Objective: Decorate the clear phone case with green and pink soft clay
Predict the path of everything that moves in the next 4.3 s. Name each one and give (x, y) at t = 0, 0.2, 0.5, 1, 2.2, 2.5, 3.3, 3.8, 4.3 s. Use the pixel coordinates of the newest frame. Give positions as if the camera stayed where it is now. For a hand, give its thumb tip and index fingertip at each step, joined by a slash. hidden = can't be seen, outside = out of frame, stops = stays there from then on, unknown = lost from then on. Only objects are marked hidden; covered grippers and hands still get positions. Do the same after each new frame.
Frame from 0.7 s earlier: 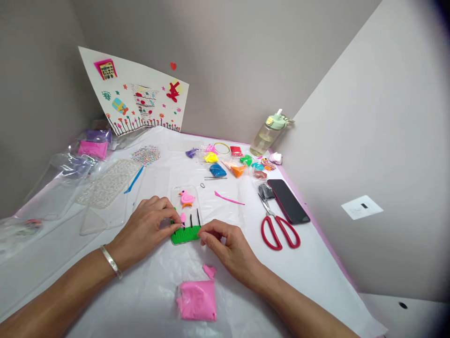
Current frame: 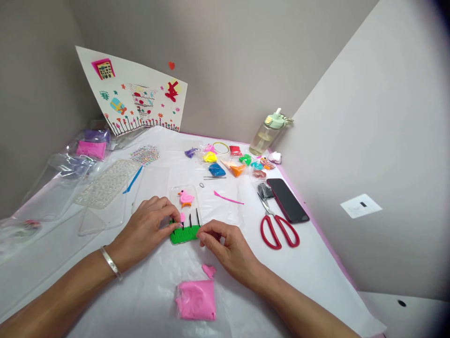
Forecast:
pink sculpting tool: (229, 198) (229, 198) (229, 198) (229, 198) (229, 198) (226, 196) (192, 189) (177, 199) (176, 200)
tiny pink clay petal: (180, 224) (180, 225) (180, 225) (181, 224) hidden hidden (176, 214) stops
left hand: (180, 222)/(179, 225) (180, 223)/(180, 227) (179, 222)/(179, 226) (174, 222)/(183, 228) (170, 222)/(183, 228) (168, 217)/(181, 222) (165, 209)/(172, 204) stops
right hand: (201, 235)/(198, 244) (201, 235)/(197, 244) (201, 235)/(197, 244) (202, 234)/(200, 243) (236, 204)/(234, 197) (237, 203)/(234, 206) (218, 189)/(213, 208) (199, 215)/(190, 219) (189, 227)/(187, 223)

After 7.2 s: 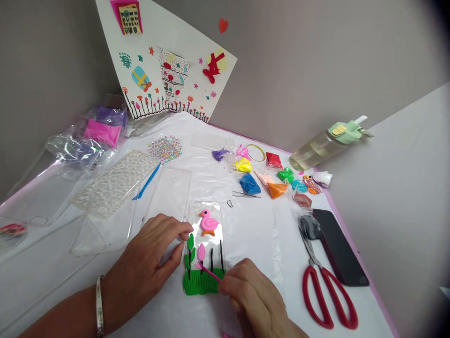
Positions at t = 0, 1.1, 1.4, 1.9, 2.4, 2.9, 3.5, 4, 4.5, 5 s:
pink sculpting tool: (212, 274) outside outside outside outside outside outside outside (266, 283) (271, 252)
small lump of pink clay: hidden (224, 329) (233, 319) (217, 310) outside (221, 324) stops
tiny pink clay petal: hidden hidden hidden outside (192, 293) (176, 259) (178, 255) (179, 252) (197, 281) (217, 313)
left hand: (182, 243)/(193, 238) (199, 302)/(209, 305) outside (212, 337)/outside (200, 297)/(193, 302) (171, 252)/(190, 244) (182, 262)/(170, 272) (188, 250)/(182, 247) (194, 254)/(182, 279) (220, 309)/(212, 311)
right hand: (229, 298)/(216, 296) outside outside outside outside (231, 327)/outside (250, 276)/(247, 290) (286, 264)/(258, 249) (269, 258)/(257, 264) (214, 329)/(218, 319)

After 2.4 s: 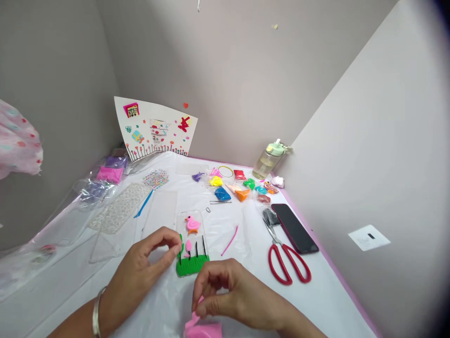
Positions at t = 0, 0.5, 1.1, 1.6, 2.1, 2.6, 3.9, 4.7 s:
pink sculpting tool: (231, 241) (231, 241) (231, 241) (231, 241) (224, 240) (237, 234) stops
small lump of pink clay: (195, 316) (208, 296) stops
tiny pink clay petal: (179, 247) (169, 234) (170, 232) (170, 229) (182, 244) (196, 260) (198, 255) (199, 245)
left hand: (183, 246)/(180, 254) (165, 229)/(177, 227) (171, 227)/(166, 242) (175, 226)/(172, 230) (179, 229)/(174, 251) (198, 259)/(194, 267) (198, 256)/(195, 265) (182, 234)/(181, 237)
right hand: (191, 320)/(198, 308) (207, 273)/(211, 289) (219, 246)/(220, 257) (249, 241)/(230, 237) (237, 239)/(230, 246) (193, 265)/(196, 263) (196, 258)/(197, 264) (200, 247)/(200, 250)

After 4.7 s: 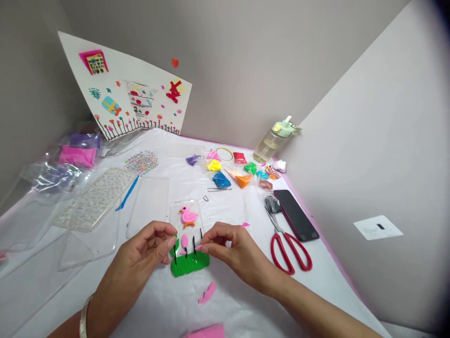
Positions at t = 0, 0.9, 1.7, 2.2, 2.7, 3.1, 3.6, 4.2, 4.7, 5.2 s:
pink sculpting tool: (245, 224) (245, 224) (245, 224) (245, 224) (228, 244) (225, 233) (214, 227) (209, 230) (202, 232) (201, 231)
left hand: (177, 234)/(175, 234) (164, 233)/(162, 228) (165, 236)/(164, 230) (165, 234)/(165, 231) (165, 234)/(163, 231) (165, 230)/(164, 229) (167, 229)/(165, 229) (165, 234)/(165, 231) (166, 235)/(165, 232) (179, 255)/(174, 251)
right hand: (199, 248)/(200, 251) (192, 244)/(189, 248) (194, 243)/(193, 249) (233, 225)/(227, 229) (250, 242)/(242, 251) (251, 245)/(239, 249) (216, 225)/(211, 239) (213, 225)/(209, 238) (207, 226)/(202, 239) (206, 225)/(200, 238)

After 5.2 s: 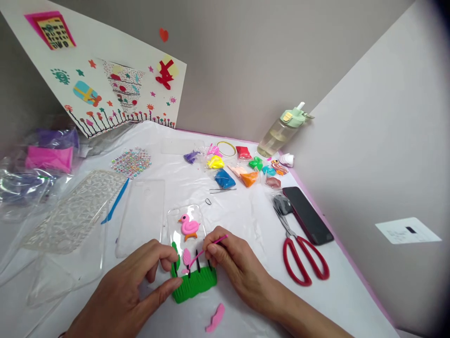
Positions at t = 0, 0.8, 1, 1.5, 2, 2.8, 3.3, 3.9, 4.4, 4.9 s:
pink sculpting tool: (205, 251) (208, 250) (212, 246) (201, 275) (195, 273) (197, 269) (200, 269) (260, 247) (272, 276) (272, 276)
small lump of pink clay: (216, 318) (216, 318) (216, 318) (216, 318) (216, 318) (216, 318) (216, 318) (216, 318) (206, 333) outside
left hand: (178, 278)/(173, 270) (180, 279)/(176, 274) (180, 284)/(176, 280) (181, 280)/(176, 277) (181, 278)/(176, 280) (180, 277)/(176, 279) (179, 277)/(173, 276) (167, 285)/(162, 274) outside outside
right hand: (210, 242)/(204, 256) (211, 239)/(207, 252) (216, 234)/(211, 245) (208, 302)/(200, 298) (204, 306)/(196, 300) (207, 294)/(201, 298) (213, 288)/(205, 293) (274, 257)/(246, 256) outside outside

